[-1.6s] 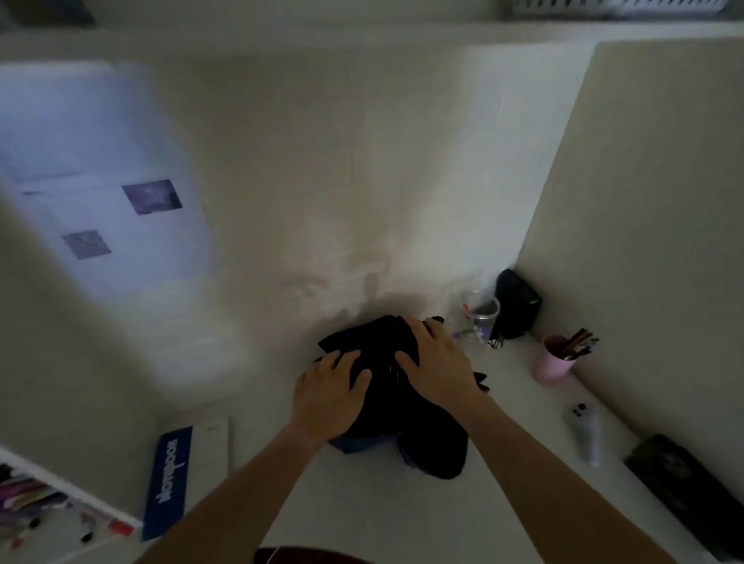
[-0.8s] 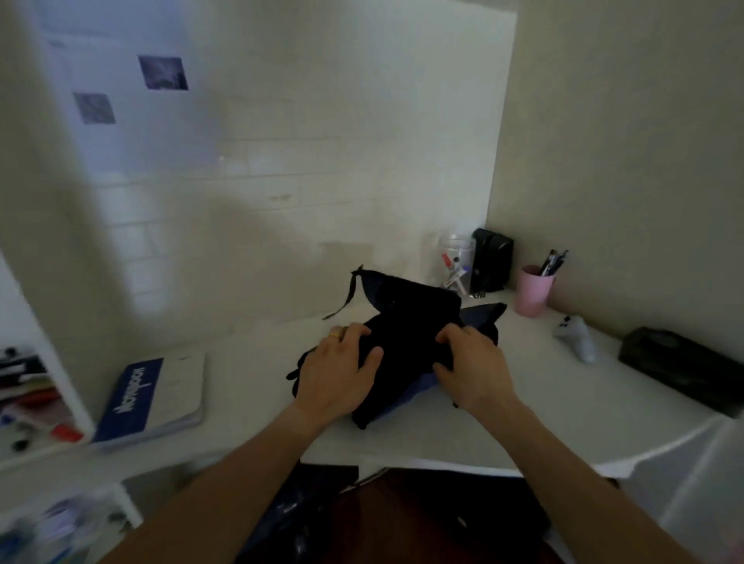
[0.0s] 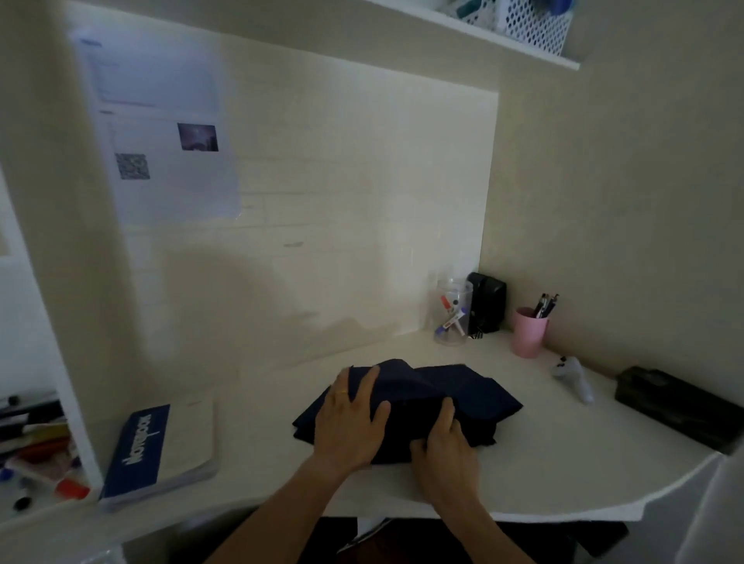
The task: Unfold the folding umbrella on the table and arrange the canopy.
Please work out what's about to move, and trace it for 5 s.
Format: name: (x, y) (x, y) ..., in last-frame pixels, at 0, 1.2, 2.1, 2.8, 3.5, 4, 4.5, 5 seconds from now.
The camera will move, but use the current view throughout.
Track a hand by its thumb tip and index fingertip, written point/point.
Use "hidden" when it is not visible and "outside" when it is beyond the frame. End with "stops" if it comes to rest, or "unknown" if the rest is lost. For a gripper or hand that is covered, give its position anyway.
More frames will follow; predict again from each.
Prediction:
navy blue folding umbrella: (407, 407) (480, 207) (383, 297) (333, 370) (323, 402) (337, 389) (365, 359) (344, 333)
left hand: (385, 401)/(373, 367) (340, 132)/(345, 126) (419, 308)/(419, 311) (330, 309)/(322, 319) (314, 353)/(319, 344) (299, 445)/(278, 457) (293, 374)/(298, 381) (288, 357)/(292, 345)
right hand: (421, 436)/(453, 394) (516, 267)/(525, 261) (448, 324)/(453, 302) (353, 398)/(371, 389) (328, 352)/(321, 325) (366, 300)/(366, 297) (374, 233)/(376, 229) (394, 317)/(396, 312)

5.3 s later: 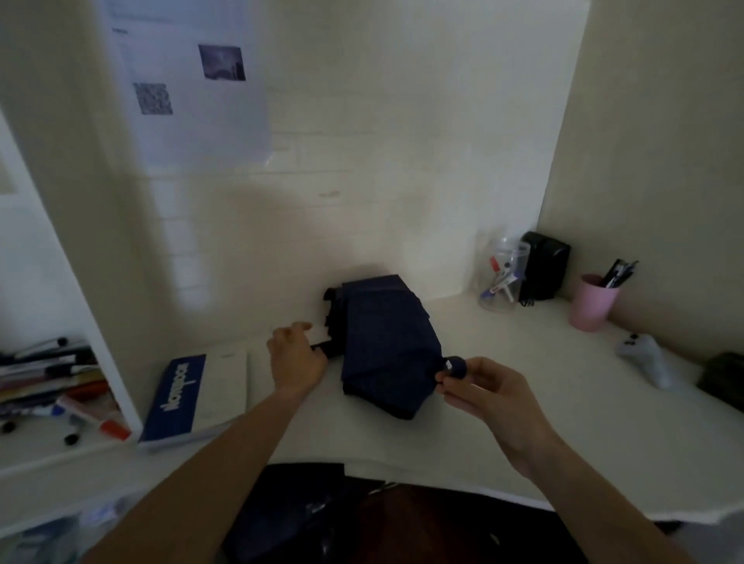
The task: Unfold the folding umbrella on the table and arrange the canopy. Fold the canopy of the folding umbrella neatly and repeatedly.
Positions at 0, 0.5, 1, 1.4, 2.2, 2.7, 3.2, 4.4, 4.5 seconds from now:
navy blue folding umbrella: (381, 340) (385, 362) (378, 370) (379, 363) (381, 359) (382, 358) (380, 368) stops
left hand: (319, 351)/(309, 327) (398, 451)/(401, 440) (372, 477)/(381, 459) (375, 425)/(377, 396) (363, 327)/(343, 320) (351, 345)/(349, 322) (348, 398)/(346, 392) (350, 437)/(336, 459) (353, 441)/(339, 460)
right hand: (444, 386)/(444, 377) (439, 501)/(439, 487) outside (398, 426)/(388, 392) (420, 332)/(435, 319) (428, 343)/(430, 316) (435, 392)/(429, 383) (411, 444)/(415, 431) (412, 442)/(415, 433)

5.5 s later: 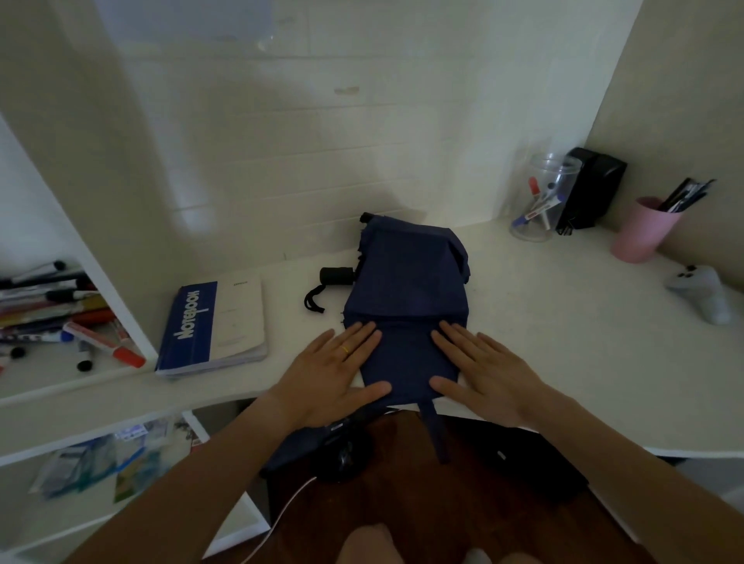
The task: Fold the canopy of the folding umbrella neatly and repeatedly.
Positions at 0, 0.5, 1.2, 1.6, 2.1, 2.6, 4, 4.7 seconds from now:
left hand: (385, 387)/(377, 328) (389, 381)/(381, 326) (388, 338)/(354, 298) (377, 351)/(381, 340) (383, 395)/(386, 384) (400, 401)/(392, 383) (390, 374)/(394, 324) (383, 300)/(353, 278)
right hand: (436, 379)/(436, 328) (437, 263)/(457, 252) (460, 294)/(456, 276) (467, 344)/(456, 330) (467, 382)/(459, 379) (430, 372)/(415, 335) (429, 251)/(442, 230) (461, 284)/(460, 247)

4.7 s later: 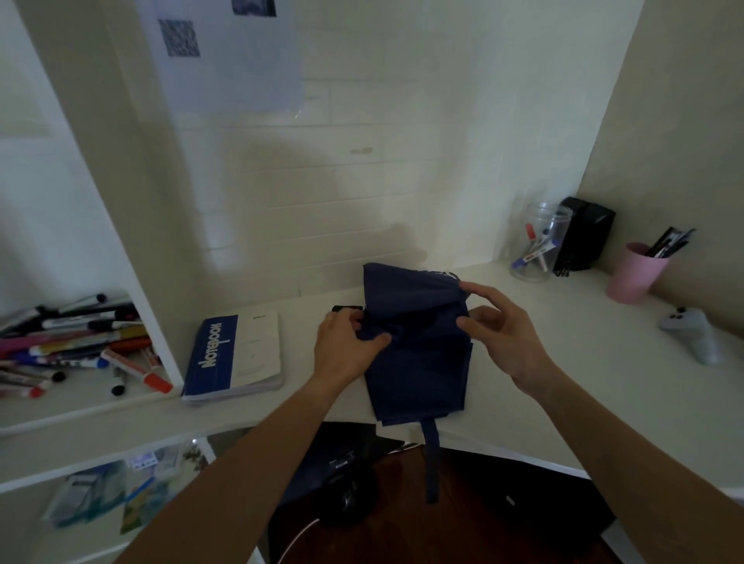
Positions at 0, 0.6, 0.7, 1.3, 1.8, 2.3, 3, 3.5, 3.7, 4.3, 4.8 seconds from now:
left hand: (390, 335)/(363, 314) (380, 314)/(379, 320) (381, 324)/(378, 332) (384, 383)/(371, 361) (381, 387)/(382, 373) (382, 393)/(378, 350) (387, 414)/(372, 360) (402, 407)/(404, 366) (400, 406)/(402, 363) (395, 404)/(396, 358) (394, 404)/(396, 360)
right hand: (460, 321)/(459, 288) (464, 339)/(463, 315) (462, 348)/(462, 318) (466, 398)/(460, 387) (467, 408)/(460, 401) (468, 418)/(462, 413) (426, 408)/(415, 368) (435, 414)/(435, 361) (449, 418)/(450, 366) (466, 299)/(475, 298) (447, 317)/(454, 281)

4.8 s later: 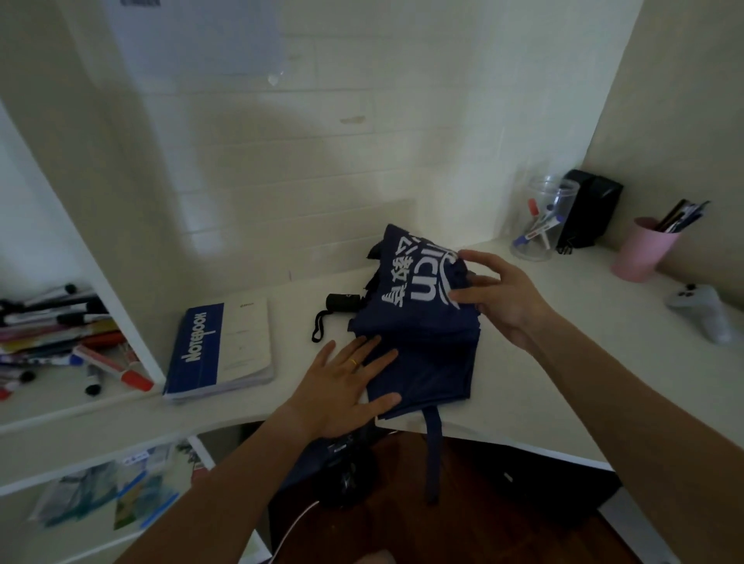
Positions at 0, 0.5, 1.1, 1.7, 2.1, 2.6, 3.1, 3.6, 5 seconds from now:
navy blue folding umbrella: (416, 320) (418, 330) (420, 330) (421, 331) (421, 336) (422, 339) (420, 337) (421, 340) (430, 340)
left hand: (394, 395)/(395, 346) (377, 347)/(348, 332) (373, 335)/(349, 340) (379, 331)/(351, 319) (374, 356)/(380, 330) (376, 345)/(380, 328) (383, 357)/(388, 326) (387, 347)/(396, 331) (397, 411)/(397, 381)
right hand: (450, 301)/(456, 261) (454, 372)/(450, 325) (459, 373)/(455, 337) (468, 367)/(464, 346) (470, 383)/(470, 361) (471, 389)/(467, 386) (461, 396)/(450, 377) (452, 409)/(450, 401) (477, 405)/(472, 394)

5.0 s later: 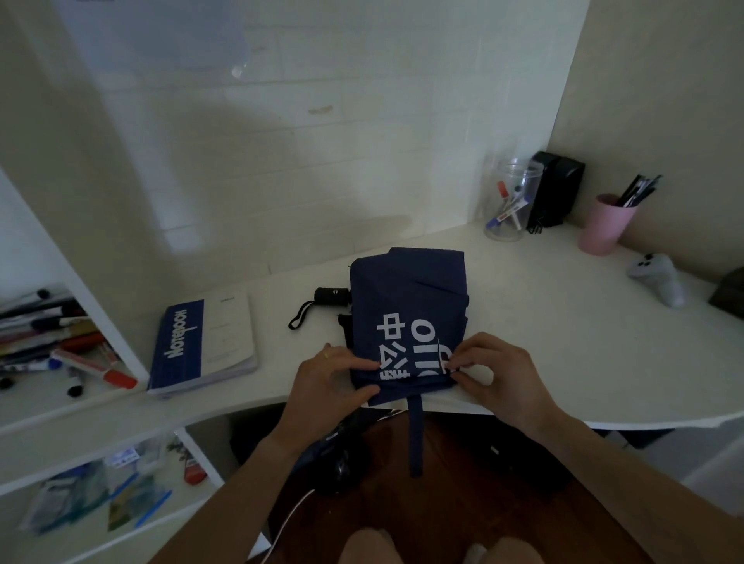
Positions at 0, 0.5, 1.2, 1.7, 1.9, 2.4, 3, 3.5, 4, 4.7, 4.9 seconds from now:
left hand: (379, 390)/(377, 361) (386, 381)/(380, 378) (383, 346)/(388, 354) (387, 374)/(394, 329) (382, 372)/(388, 327) (381, 373)/(388, 327) (386, 368)/(374, 322) (380, 335)/(361, 317) (370, 345)/(355, 378) (366, 372)/(354, 369) (394, 337)/(401, 318)
right hand: (454, 378)/(448, 368) (452, 388)/(446, 385) (421, 376)/(412, 329) (427, 367)/(424, 315) (428, 352)/(427, 312) (442, 259)/(456, 236) (460, 372)/(453, 330) (457, 371)/(448, 334) (460, 370)/(453, 350) (464, 377)/(455, 372) (464, 373)/(455, 374)

